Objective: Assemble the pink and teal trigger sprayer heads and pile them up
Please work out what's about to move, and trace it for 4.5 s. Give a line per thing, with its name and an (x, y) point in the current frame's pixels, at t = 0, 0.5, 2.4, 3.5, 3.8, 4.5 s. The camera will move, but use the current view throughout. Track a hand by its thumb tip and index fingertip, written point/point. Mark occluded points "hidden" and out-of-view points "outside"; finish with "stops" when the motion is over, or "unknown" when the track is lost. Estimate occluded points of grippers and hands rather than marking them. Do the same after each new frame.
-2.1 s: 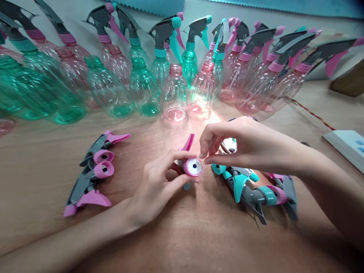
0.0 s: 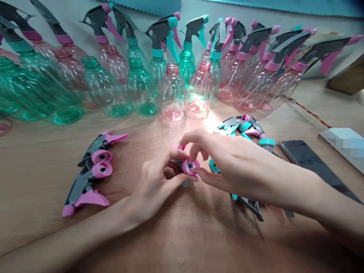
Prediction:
pink and grey trigger sprayer head: (185, 165) (179, 159) hidden (120, 163) stops
teal and grey trigger sprayer head: hidden hidden hidden (216, 165) (207, 164) hidden
small white ring gasket: (191, 166) (185, 161) hidden hidden hidden hidden
small white ring gasket: hidden hidden hidden (216, 150) (205, 151) hidden
right hand: (197, 171)/(187, 158) (190, 162)/(186, 154) (234, 156)/(224, 136) (222, 164)/(217, 149) (208, 165)/(205, 151) unknown

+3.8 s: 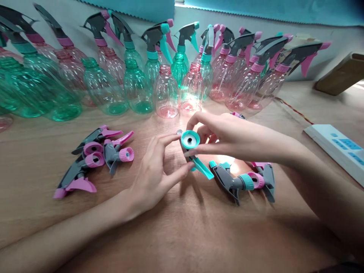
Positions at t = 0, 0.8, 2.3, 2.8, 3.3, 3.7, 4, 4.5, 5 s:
teal and grey trigger sprayer head: (192, 152) hidden (165, 112) (187, 174) (176, 183) (170, 178) (166, 170) (172, 188) (173, 186)
small white ring gasket: (190, 140) hidden hidden (187, 160) (173, 172) (167, 168) (166, 161) (178, 177) (175, 174)
left hand: (189, 164)/(182, 138) (229, 203)/(250, 194) (234, 195)/(234, 190) (173, 172)/(170, 146) (186, 180)/(177, 183) (179, 174)/(171, 174) (176, 173)/(169, 159) (180, 187)/(182, 171) (183, 185)/(184, 173)

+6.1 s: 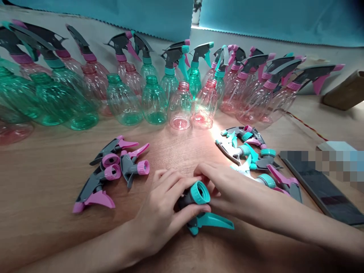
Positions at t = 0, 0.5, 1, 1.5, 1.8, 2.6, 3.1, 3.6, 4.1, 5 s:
teal and grey trigger sprayer head: (195, 203) (181, 199) (181, 200) (181, 198) (180, 198) (185, 205) (186, 208) (185, 211) stops
small white ring gasket: hidden (199, 191) (203, 202) (208, 180) (209, 180) (188, 194) (188, 195) (187, 198) stops
left hand: (206, 207)/(204, 188) (188, 202)/(187, 181) (189, 199)/(189, 180) (187, 199)/(187, 180) (185, 197)/(188, 179) (187, 203)/(191, 187) (187, 202)/(191, 189) (189, 207)/(191, 190) (189, 207)/(191, 190) (192, 210)/(191, 197)
right hand: (198, 202)/(204, 193) (205, 198)/(204, 192) (206, 204)/(203, 200) (208, 186)/(213, 183) (213, 185)/(212, 183) (201, 191)/(198, 196) (202, 197)/(195, 193) (201, 205)/(186, 186) (203, 207)/(191, 190) (202, 209)/(178, 175)

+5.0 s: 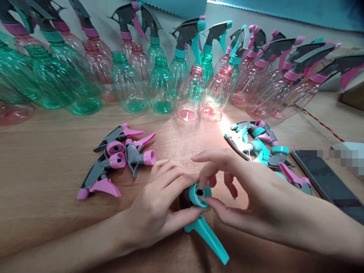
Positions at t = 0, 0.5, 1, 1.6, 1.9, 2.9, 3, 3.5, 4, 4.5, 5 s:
teal and grey trigger sprayer head: (195, 206) (190, 205) (168, 228) (127, 207) (129, 191) stops
teal and grey trigger sprayer head: (239, 143) (239, 143) (239, 143) (239, 143) (250, 145) (212, 168) (207, 174) (203, 172) (208, 173) (221, 185) (230, 185)
small white ring gasket: hidden hidden hidden hidden hidden hidden hidden hidden (208, 176) (211, 187) (218, 185)
left hand: (201, 203)/(201, 189) (200, 200)/(199, 185) (179, 211)/(182, 196) (147, 189)/(151, 172) (189, 185)/(186, 166) (208, 187)/(210, 166) (205, 185)/(210, 163) (181, 178)/(204, 173) (199, 183)/(201, 175) (204, 189)/(215, 180) (208, 191)/(218, 186)
right hand: (214, 203)/(191, 166) (202, 193)/(192, 162) (196, 214)/(180, 186) (246, 179)/(238, 161) (251, 150)/(249, 141) (212, 172)/(212, 164) (213, 175)/(211, 167) (216, 170)/(212, 167) (218, 178)/(227, 179) (218, 193)/(223, 190) (227, 203)/(239, 186)

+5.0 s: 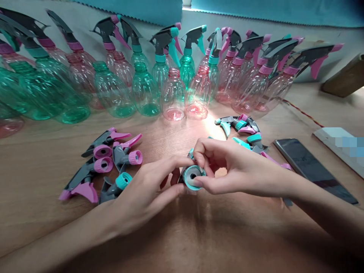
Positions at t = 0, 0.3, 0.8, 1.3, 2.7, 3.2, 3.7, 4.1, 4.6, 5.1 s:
teal and grey trigger sprayer head: (191, 172) (188, 176) (185, 176) (183, 172) (184, 168) (176, 159) (180, 168) stops
small white ring gasket: (193, 177) (194, 179) (192, 180) hidden (195, 169) (189, 162) (187, 163) (182, 173) stops
left hand: (186, 183)/(195, 178) (188, 185)/(196, 176) (186, 184)/(193, 171) (181, 182)/(188, 171) (185, 175)/(188, 168) (179, 170)/(187, 158) (185, 182)/(190, 173) (188, 185)/(189, 178) (185, 182)/(193, 177) (185, 183)/(190, 178)
right hand: (198, 191)/(209, 175) (197, 191)/(206, 170) (195, 191)/(203, 171) (196, 186)/(196, 174) (200, 178)/(194, 169) (193, 163)/(194, 157) (194, 165)/(190, 163) (188, 175)/(183, 175) (193, 168)/(188, 169) (197, 176)/(182, 171)

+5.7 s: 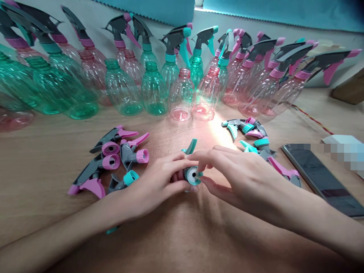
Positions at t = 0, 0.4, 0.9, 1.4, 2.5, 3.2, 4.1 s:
teal and grey trigger sprayer head: (189, 171) (189, 171) (190, 171) (189, 170) (186, 166) (166, 163) (130, 149)
small white ring gasket: (193, 174) (192, 174) (194, 175) hidden hidden hidden (137, 149)
left hand: (193, 183)/(206, 173) (193, 184)/(205, 174) (192, 182)/(195, 184) (191, 181)/(195, 181) (193, 181)/(196, 179) (175, 174)/(178, 164) (125, 154)/(131, 142)
right hand: (207, 179)/(190, 164) (205, 180)/(189, 158) (201, 183)/(184, 158) (198, 180)/(189, 161) (196, 186)/(185, 182) (195, 177)/(189, 171) (198, 184)/(189, 178)

